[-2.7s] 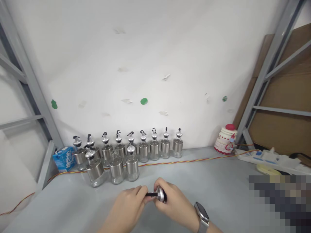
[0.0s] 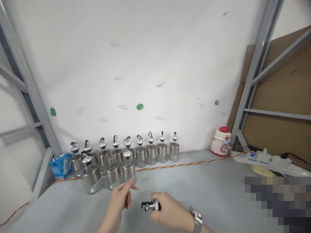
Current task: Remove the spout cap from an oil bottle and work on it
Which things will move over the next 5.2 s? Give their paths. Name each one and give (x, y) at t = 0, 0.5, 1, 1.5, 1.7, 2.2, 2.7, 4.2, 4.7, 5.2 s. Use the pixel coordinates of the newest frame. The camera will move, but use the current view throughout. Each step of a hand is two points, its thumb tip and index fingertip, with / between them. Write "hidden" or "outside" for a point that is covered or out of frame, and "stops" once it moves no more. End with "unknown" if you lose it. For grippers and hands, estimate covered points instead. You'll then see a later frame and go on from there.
silver and black pour spout: (154, 206) (155, 194) (154, 198) (154, 197) (156, 194) (158, 193) (154, 197) (154, 200) (154, 200) (152, 199)
small black spout tip cap: (146, 209) (147, 188) (148, 189) (148, 189) (148, 189) (150, 187) hidden hidden hidden hidden
left hand: (136, 178)/(138, 193) (146, 194)/(147, 197) (148, 193)/(149, 195) (149, 196)/(149, 192) (144, 192)/(146, 188) (143, 191)/(146, 188) (148, 194)/(149, 193) (148, 194)/(148, 196) stops
right hand: (154, 213)/(154, 210) (156, 179)/(152, 201) (153, 180)/(150, 204) (152, 181)/(150, 200) (155, 179)/(153, 198) (157, 179)/(154, 198) (150, 183)/(149, 199) (149, 185)/(149, 200) (149, 185)/(149, 199) (148, 187)/(152, 199)

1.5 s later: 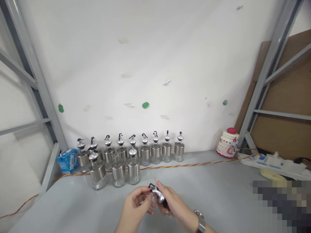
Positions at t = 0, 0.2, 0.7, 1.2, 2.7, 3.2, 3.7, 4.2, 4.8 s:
silver and black pour spout: (159, 196) (161, 193) (163, 192) (159, 196) (159, 199) (159, 199) (156, 197) (160, 195) (178, 174)
small black spout tip cap: (153, 187) (153, 187) (155, 186) hidden hidden hidden hidden hidden (144, 187)
left hand: (154, 194)/(154, 191) (149, 190)/(151, 187) (148, 189)/(151, 187) (153, 193)/(154, 192) (153, 193)/(153, 194) (153, 192)/(153, 194) (152, 192)/(152, 196) (153, 189)/(153, 195) (146, 186)/(145, 200)
right hand: (157, 179)/(155, 199) (160, 178)/(158, 197) (162, 178)/(159, 197) (155, 182)/(154, 198) (154, 184)/(153, 199) (154, 184)/(154, 198) (153, 186)/(156, 198) (157, 181)/(155, 195) (173, 166)/(173, 180)

